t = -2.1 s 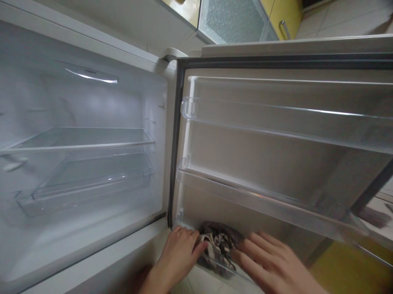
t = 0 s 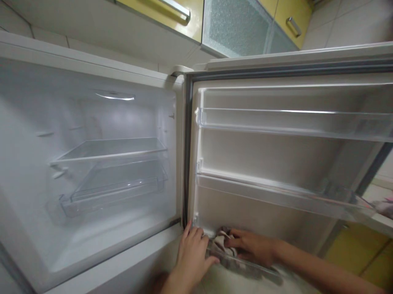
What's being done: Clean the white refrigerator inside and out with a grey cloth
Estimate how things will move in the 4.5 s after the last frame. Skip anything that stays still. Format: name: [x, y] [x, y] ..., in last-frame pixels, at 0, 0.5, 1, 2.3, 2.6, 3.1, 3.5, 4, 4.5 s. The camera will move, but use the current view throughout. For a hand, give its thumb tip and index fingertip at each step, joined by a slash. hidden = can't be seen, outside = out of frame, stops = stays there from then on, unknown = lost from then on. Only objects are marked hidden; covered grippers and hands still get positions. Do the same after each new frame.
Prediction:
grey cloth: [228, 247] [214, 243] [246, 251] [202, 205] [203, 218] [210, 238] [238, 250] [223, 236] [245, 209]
white refrigerator door: [279, 162] [274, 160] [274, 159] [274, 163] [272, 162] [271, 162] [271, 162] [271, 161] [266, 164]
left hand: [220, 260]/[210, 238] [223, 261]/[210, 233] [222, 264]/[211, 245] [218, 265]/[210, 250] [216, 264]/[208, 250] [218, 262]/[211, 248] [220, 264]/[213, 230] [211, 258]/[210, 230] [212, 258]/[209, 250]
right hand: [236, 260]/[223, 253] [212, 253]/[204, 248] [256, 259]/[243, 255] [208, 209]/[201, 198] [205, 228]/[204, 224] [212, 246]/[211, 242] [241, 258]/[240, 253] [231, 241]/[225, 238] [256, 216]/[247, 204]

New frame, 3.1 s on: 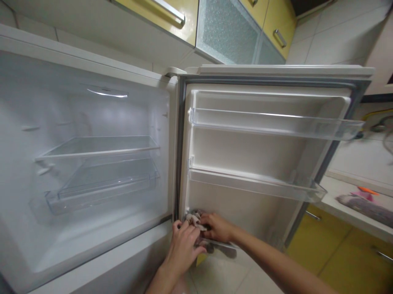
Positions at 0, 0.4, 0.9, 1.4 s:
grey cloth: [200, 229] [224, 237] [212, 227] [231, 200]
left hand: [207, 249]/[201, 238] [208, 251]/[202, 221] [200, 246]/[200, 222] [202, 247]/[199, 240]
right hand: [202, 236]/[201, 233] [227, 244]/[227, 240] [219, 230]/[213, 228] [240, 206]/[233, 195]

